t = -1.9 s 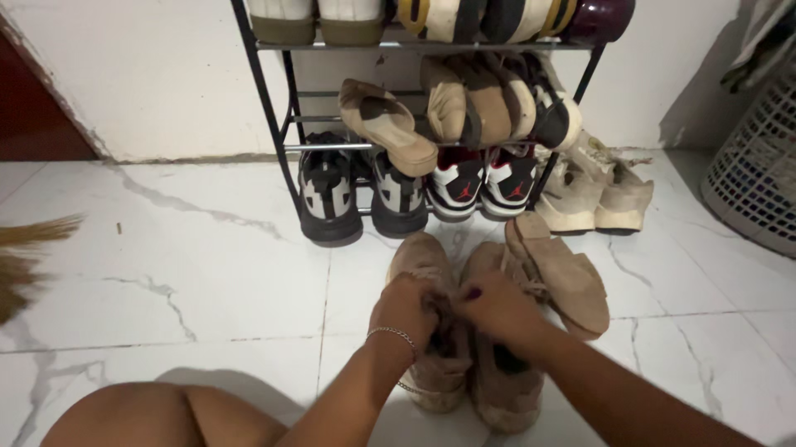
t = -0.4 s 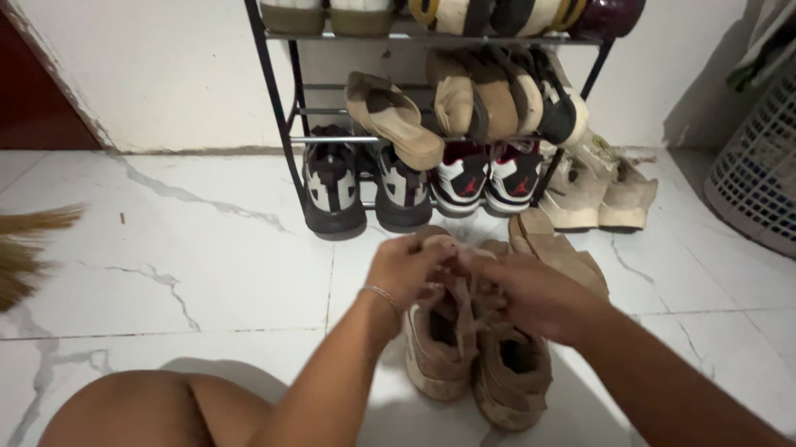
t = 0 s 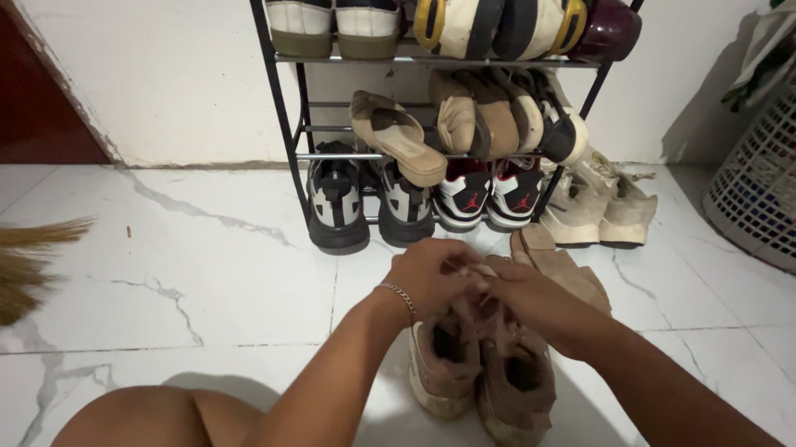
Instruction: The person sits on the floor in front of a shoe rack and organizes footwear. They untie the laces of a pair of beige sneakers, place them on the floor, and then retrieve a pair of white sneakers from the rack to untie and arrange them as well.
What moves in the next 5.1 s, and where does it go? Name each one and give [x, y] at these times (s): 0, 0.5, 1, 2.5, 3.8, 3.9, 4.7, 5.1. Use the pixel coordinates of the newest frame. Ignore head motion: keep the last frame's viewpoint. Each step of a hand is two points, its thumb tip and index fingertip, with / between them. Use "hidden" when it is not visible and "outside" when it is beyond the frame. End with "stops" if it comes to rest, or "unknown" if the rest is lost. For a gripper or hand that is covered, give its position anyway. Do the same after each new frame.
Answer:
beige lace-up sneaker: [444, 341] [443, 336] [444, 332] [431, 320] [434, 317] [431, 317] [427, 312] [427, 312]
left hand: [480, 287]/[473, 270] [463, 263]/[459, 268] [473, 262]/[464, 263] [319, 212]/[323, 200] [404, 303]/[400, 288] [419, 306]/[416, 300] [406, 314]/[397, 299] [407, 325]/[402, 309]
right hand: [481, 278]/[464, 280] [532, 250]/[542, 262] [557, 217]/[569, 227] [607, 228]/[596, 237] [473, 327]/[480, 307] [468, 325]/[467, 307] [438, 316]/[431, 303] [442, 307]/[442, 302]

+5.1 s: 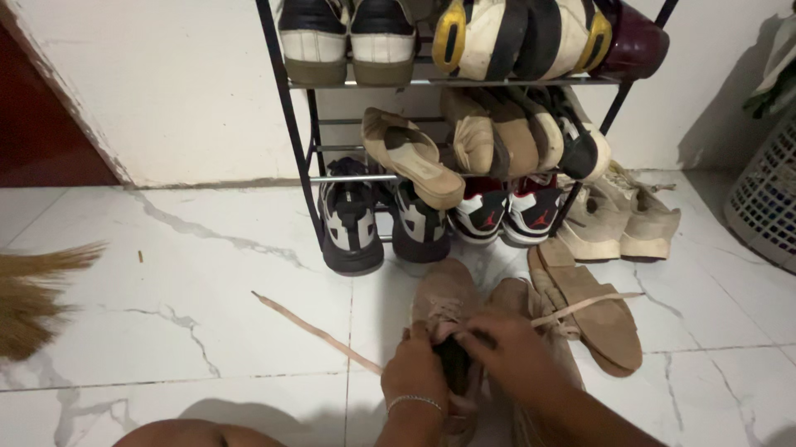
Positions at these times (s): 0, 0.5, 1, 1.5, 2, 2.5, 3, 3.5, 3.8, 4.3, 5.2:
left hand: [427, 355]/[421, 337] [446, 359]/[423, 333] [432, 359]/[426, 313] [432, 362]/[426, 327] [428, 360]/[417, 334] [424, 352]/[425, 327] [431, 359]/[423, 327] [438, 350]/[420, 332] [440, 353]/[422, 333] [437, 358]/[429, 346] [417, 326]/[431, 342]
right hand: [465, 340]/[463, 333] [467, 348]/[463, 340] [461, 363]/[468, 341] [478, 353]/[474, 339] [468, 370]/[469, 328] [479, 371]/[467, 333] [478, 349]/[474, 340] [467, 368]/[470, 331] [480, 362]/[469, 334] [481, 350]/[470, 335] [500, 331]/[498, 340]

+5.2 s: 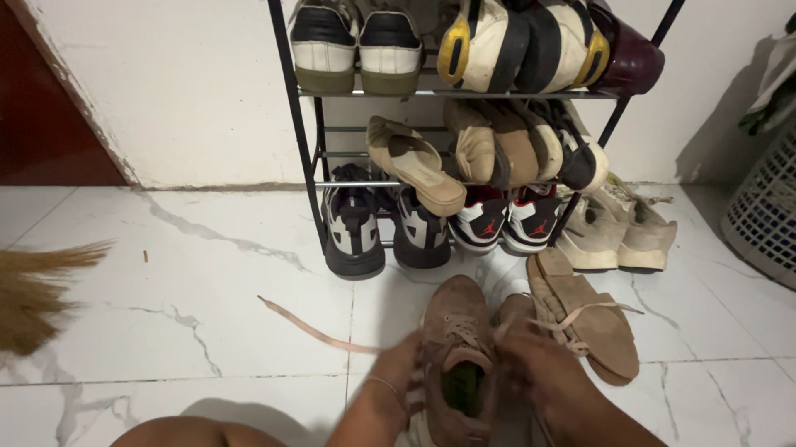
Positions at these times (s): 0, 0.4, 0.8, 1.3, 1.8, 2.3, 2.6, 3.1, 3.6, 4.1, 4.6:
left hand: [422, 329]/[435, 345] [374, 298]/[387, 300] [439, 252]/[452, 248] [458, 245]/[469, 289] [481, 291]/[468, 299] [486, 275]/[486, 303] [471, 265]/[472, 291] [453, 256]/[456, 285] [397, 293]/[401, 308] [321, 319]/[291, 331] [431, 328]/[437, 324]
right hand: [504, 335]/[502, 345] [552, 332]/[539, 330] [482, 315]/[474, 313] [484, 260]/[471, 281] [500, 265]/[495, 276] [484, 275]/[483, 283] [504, 250]/[510, 297] [471, 325]/[456, 325] [642, 307]/[632, 313] [567, 320]/[561, 300] [510, 336]/[512, 334]

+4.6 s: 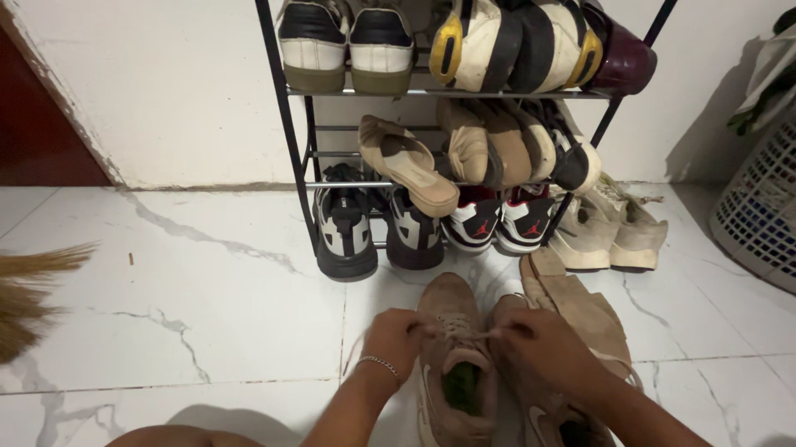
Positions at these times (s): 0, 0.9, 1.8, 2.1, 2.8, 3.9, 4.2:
left hand: [422, 330]/[429, 326] [438, 240]/[450, 254] [475, 269]/[471, 262] [473, 277]/[477, 262] [463, 275]/[457, 303] [364, 317]/[361, 341] [364, 323]/[358, 346]
right hand: [501, 337]/[503, 335] [542, 247]/[513, 251] [483, 274]/[467, 276] [490, 268]/[476, 273] [481, 291]/[478, 304] [565, 333]/[565, 332] [567, 339]/[567, 337]

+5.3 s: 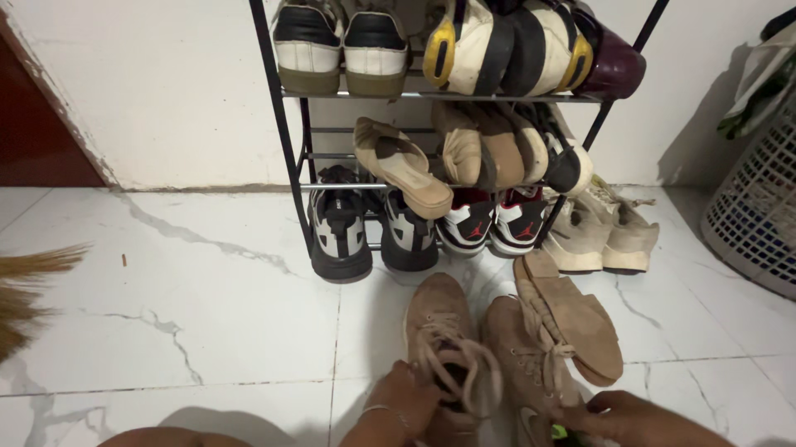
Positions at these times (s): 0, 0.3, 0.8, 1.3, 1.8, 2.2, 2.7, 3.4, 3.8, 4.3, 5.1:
beige lace-up sneaker: [445, 358] [390, 354] [333, 346] stops
beige lace-up sneaker: [529, 370] [516, 365] [494, 365] [503, 371] [506, 373] [508, 367] [500, 363] [497, 370] [500, 371] [502, 376] [512, 402]
left hand: [433, 386]/[402, 376] [369, 376]/[348, 362] [423, 315]/[414, 300] [499, 322]/[491, 314] [522, 311]/[514, 314] [503, 266]/[513, 282] [447, 274]/[462, 290] [425, 276]/[442, 286] [424, 275]/[439, 287] [434, 264]/[447, 275] [500, 294]/[507, 312]
right hand: [578, 426]/[570, 406] [542, 415]/[556, 396] [525, 337]/[525, 328] [523, 337]/[526, 338] [524, 334]/[513, 324] [524, 311]/[510, 301] [508, 344]/[516, 346] [501, 366]/[518, 370] [503, 367]/[519, 370] [510, 354]/[524, 359] [504, 324]/[506, 351]

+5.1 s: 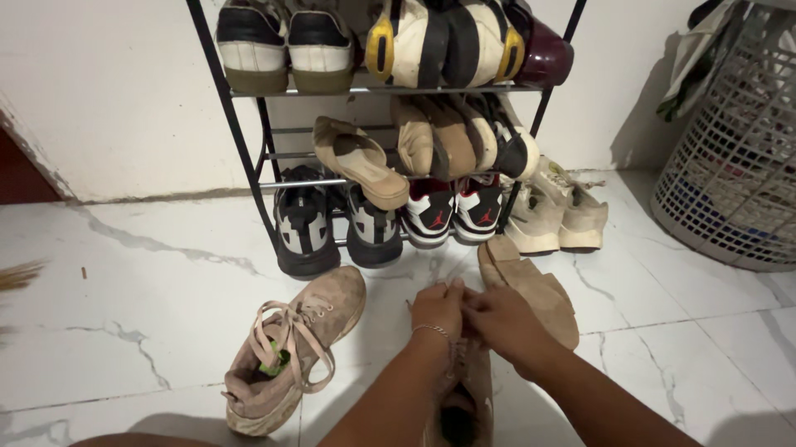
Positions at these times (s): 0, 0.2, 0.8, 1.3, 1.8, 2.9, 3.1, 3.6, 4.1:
beige lace-up sneaker: [464, 379] [465, 373] [456, 364] [459, 358] [457, 359] [459, 330] stops
left hand: [458, 281]/[466, 297] [455, 272]/[463, 288] [468, 217]/[476, 241] [471, 336]/[458, 315] [381, 308]/[369, 291] [421, 327]/[416, 299] [432, 324]/[426, 298] [458, 341]/[431, 299] [455, 345]/[433, 300]
right hand: [459, 308]/[462, 334] [464, 294]/[469, 307] [471, 336]/[475, 318] [503, 296]/[491, 298] [580, 315]/[579, 319] [501, 334]/[511, 322] [492, 332]/[504, 325] [471, 343]/[468, 316] [474, 330]/[464, 316]

